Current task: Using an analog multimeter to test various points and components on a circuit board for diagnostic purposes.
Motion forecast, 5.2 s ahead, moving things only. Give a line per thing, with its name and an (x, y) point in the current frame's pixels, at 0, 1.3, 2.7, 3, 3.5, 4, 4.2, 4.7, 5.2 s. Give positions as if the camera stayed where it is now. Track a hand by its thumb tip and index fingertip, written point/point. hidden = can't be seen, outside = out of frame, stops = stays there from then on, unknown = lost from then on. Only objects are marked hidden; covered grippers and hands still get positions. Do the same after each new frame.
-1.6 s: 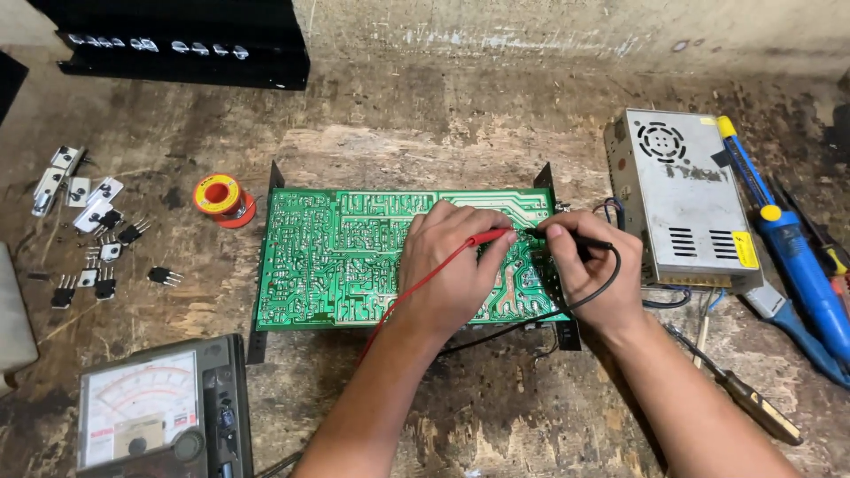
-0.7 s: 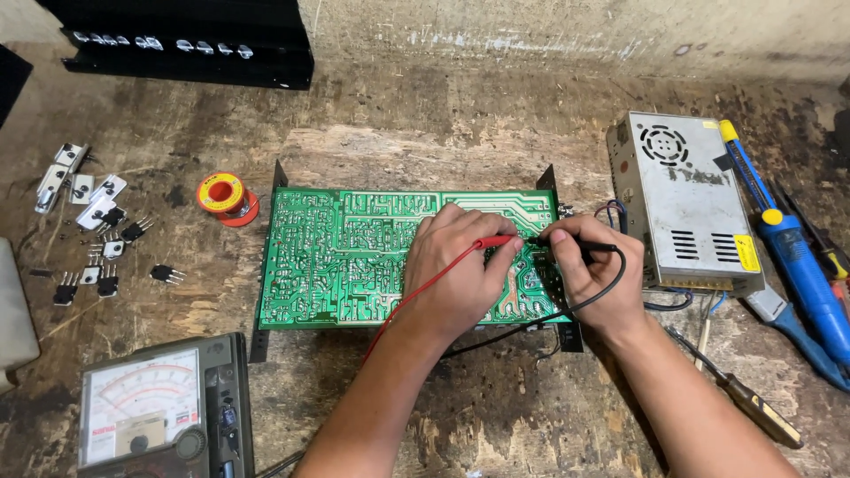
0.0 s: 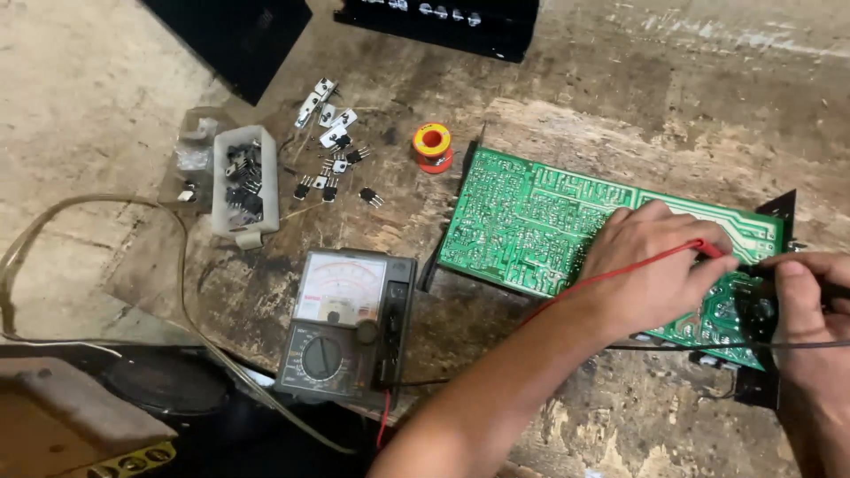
red multimeter probe: (711, 251) (699, 245) (695, 248) (697, 248) (708, 251) (695, 250) (695, 259) (712, 262) (731, 324)
black multimeter probe: (789, 279) (797, 275) (802, 279) (802, 279) (785, 277) outside (839, 315) outside (795, 451)
left hand: (731, 265)/(722, 259) (722, 251)/(722, 244) (719, 254)/(720, 249) (716, 256)/(720, 247) (727, 266)/(721, 255) (735, 260)/(725, 254) (732, 265)/(725, 263) (778, 287)/(763, 278) (756, 346)/(733, 344)
right hand: (792, 267)/(767, 267) (781, 251)/(752, 255) (780, 255)/(756, 257) (780, 254)/(754, 259) (798, 266)/(772, 266) (818, 274)/(786, 281) (792, 283)/(774, 301) outside (763, 410)/(755, 397)

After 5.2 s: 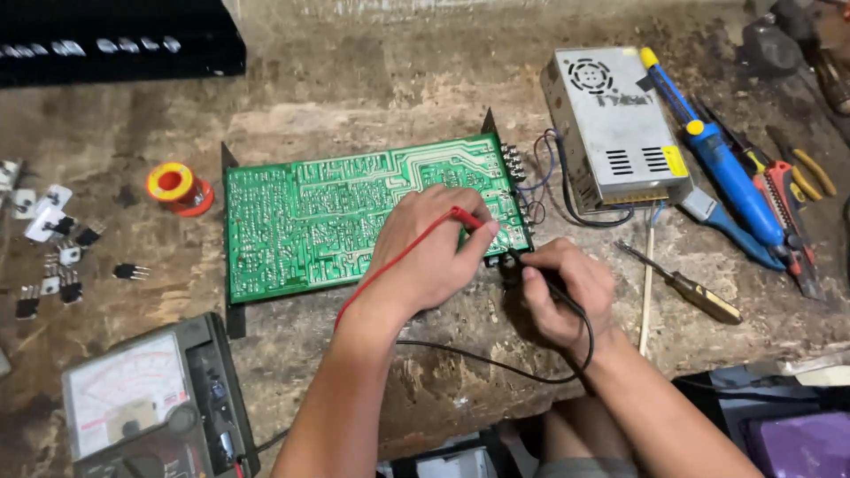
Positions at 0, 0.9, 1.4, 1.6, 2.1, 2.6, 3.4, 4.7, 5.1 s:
red multimeter probe: (469, 219) (467, 220) (482, 216) (480, 218) (470, 222) (480, 219) (475, 229) (478, 234) (481, 232)
black multimeter probe: (551, 285) (541, 297) (546, 289) (543, 286) (535, 287) (552, 286) (546, 266) (554, 258) (555, 259)
left hand: (488, 227)/(479, 233) (483, 234)/(469, 238) (494, 231)/(481, 240) (491, 233)/(481, 234) (479, 233)/(468, 242) (490, 235)/(476, 259) (485, 244)/(473, 252) stops
right hand: (524, 270)/(518, 263) (514, 276)/(509, 266) (526, 271)/(531, 264) (525, 277)/(523, 271) (513, 277)/(511, 275) (532, 274)/(532, 267) (532, 256)/(537, 244) (525, 246)/(517, 240) (525, 248)/(517, 242)

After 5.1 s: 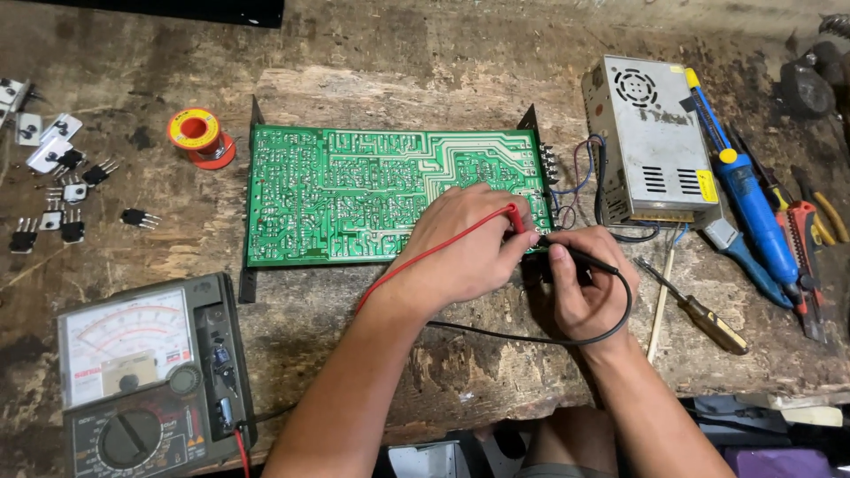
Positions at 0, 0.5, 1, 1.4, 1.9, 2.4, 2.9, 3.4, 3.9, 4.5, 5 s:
left hand: (524, 234)/(509, 243) (536, 240)/(516, 237) (536, 234)/(512, 243) (537, 235)/(516, 239) (531, 240)/(515, 251) (534, 233)/(515, 242) (532, 235)/(516, 249) (536, 241)/(519, 248) (541, 239)/(531, 237) (542, 238)/(534, 233) (542, 237)/(539, 223)
right hand: (556, 243)/(548, 236) (568, 242)/(564, 236) (569, 240)/(565, 234) (567, 237)/(565, 229) (561, 245)/(552, 241) (561, 245)/(553, 243) (557, 242)/(550, 240) (562, 241)/(556, 242) (568, 238)/(566, 233) stops

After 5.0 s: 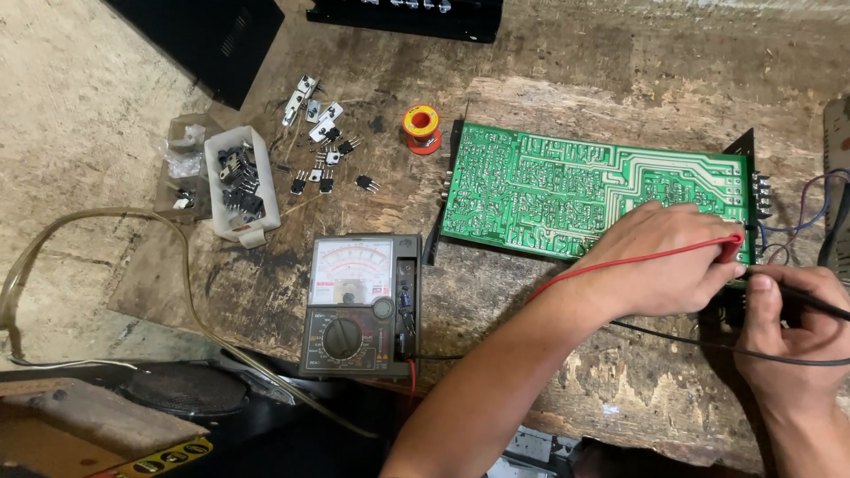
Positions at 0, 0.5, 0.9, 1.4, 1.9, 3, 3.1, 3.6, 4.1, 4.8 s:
black multimeter probe: (801, 295) (801, 296) (801, 299) (802, 301) (800, 301) (807, 301) (808, 302) (796, 324) (785, 331) (812, 326)
left hand: (738, 265)/(733, 252) (738, 267)/(722, 262) (741, 269)/(725, 262) (737, 264)/(711, 271) (737, 263)/(710, 272) (740, 268)/(713, 266) (741, 268)/(714, 267) (738, 250)/(717, 255) (733, 256)/(716, 258) (745, 261)/(730, 264)
right hand: (762, 276)/(762, 270) (766, 277)/(765, 273) (771, 281)/(760, 279) (764, 272)/(754, 272) (767, 273)/(753, 273) (770, 278)/(763, 274) (770, 279)/(763, 275) (769, 299)/(753, 290) (750, 303)/(735, 297) (782, 292)/(761, 290)

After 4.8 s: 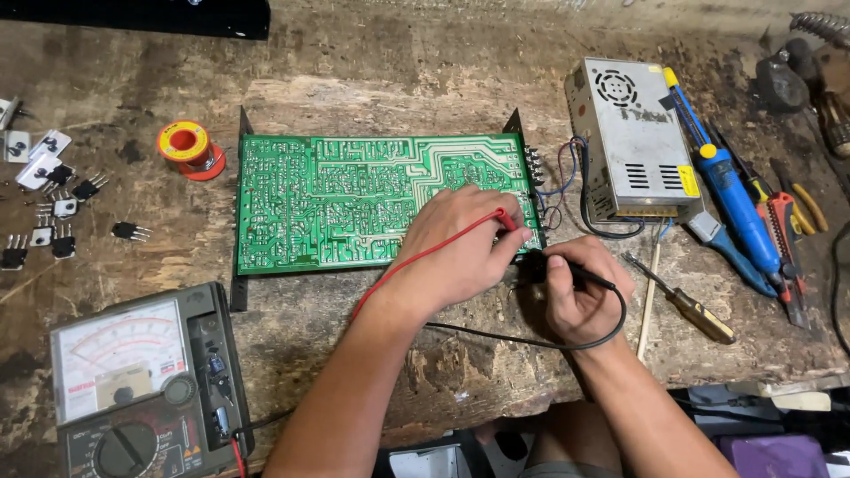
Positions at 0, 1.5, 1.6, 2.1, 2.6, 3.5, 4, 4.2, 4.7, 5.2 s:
black multimeter probe: (580, 272) (588, 275) (589, 274) (581, 280) (588, 275) (590, 276) (594, 264) (592, 258) (577, 256) (561, 246)
left hand: (522, 232)/(514, 237) (527, 234)/(514, 237) (527, 234)/(513, 239) (523, 240)/(509, 245) (527, 238)/(518, 236) (527, 234)/(516, 239) (527, 242)/(521, 244) (529, 242)/(522, 247) (535, 227)/(531, 221) (529, 226)/(532, 218)
right hand: (556, 250)/(543, 251) (561, 256)/(555, 250) (561, 253)/(555, 249) (556, 259)/(546, 258) (563, 259)/(552, 258) (563, 255)/(557, 253) (572, 244)/(557, 246) (561, 239)/(547, 243) (569, 253)/(565, 239) (565, 255)/(560, 232)

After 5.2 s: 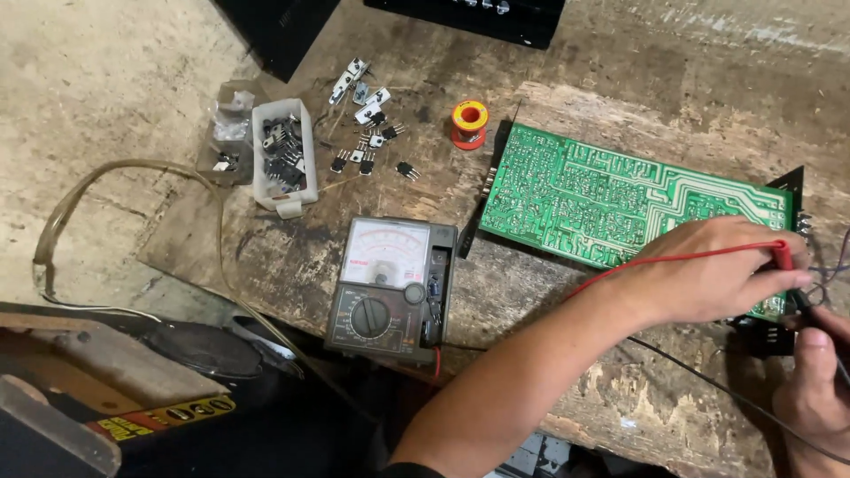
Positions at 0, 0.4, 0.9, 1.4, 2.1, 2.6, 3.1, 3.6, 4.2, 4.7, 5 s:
red multimeter probe: (784, 256) (794, 256) (753, 412) outside outside outside outside outside outside hidden hidden
black multimeter probe: (813, 323) (823, 320) outside outside outside outside outside outside outside stops
left hand: (805, 280)/(801, 277) (818, 283)/(804, 276) (803, 427)/(809, 401) outside outside outside/(360, 470) outside outside outside stops
right hand: (817, 333)/(815, 309) (827, 336)/(827, 312) outside outside outside (419, 352)/(424, 317) (409, 306)/(412, 285) (405, 319)/(417, 292) (414, 321)/(425, 290) (412, 309)/(426, 284) (410, 307)/(426, 289)

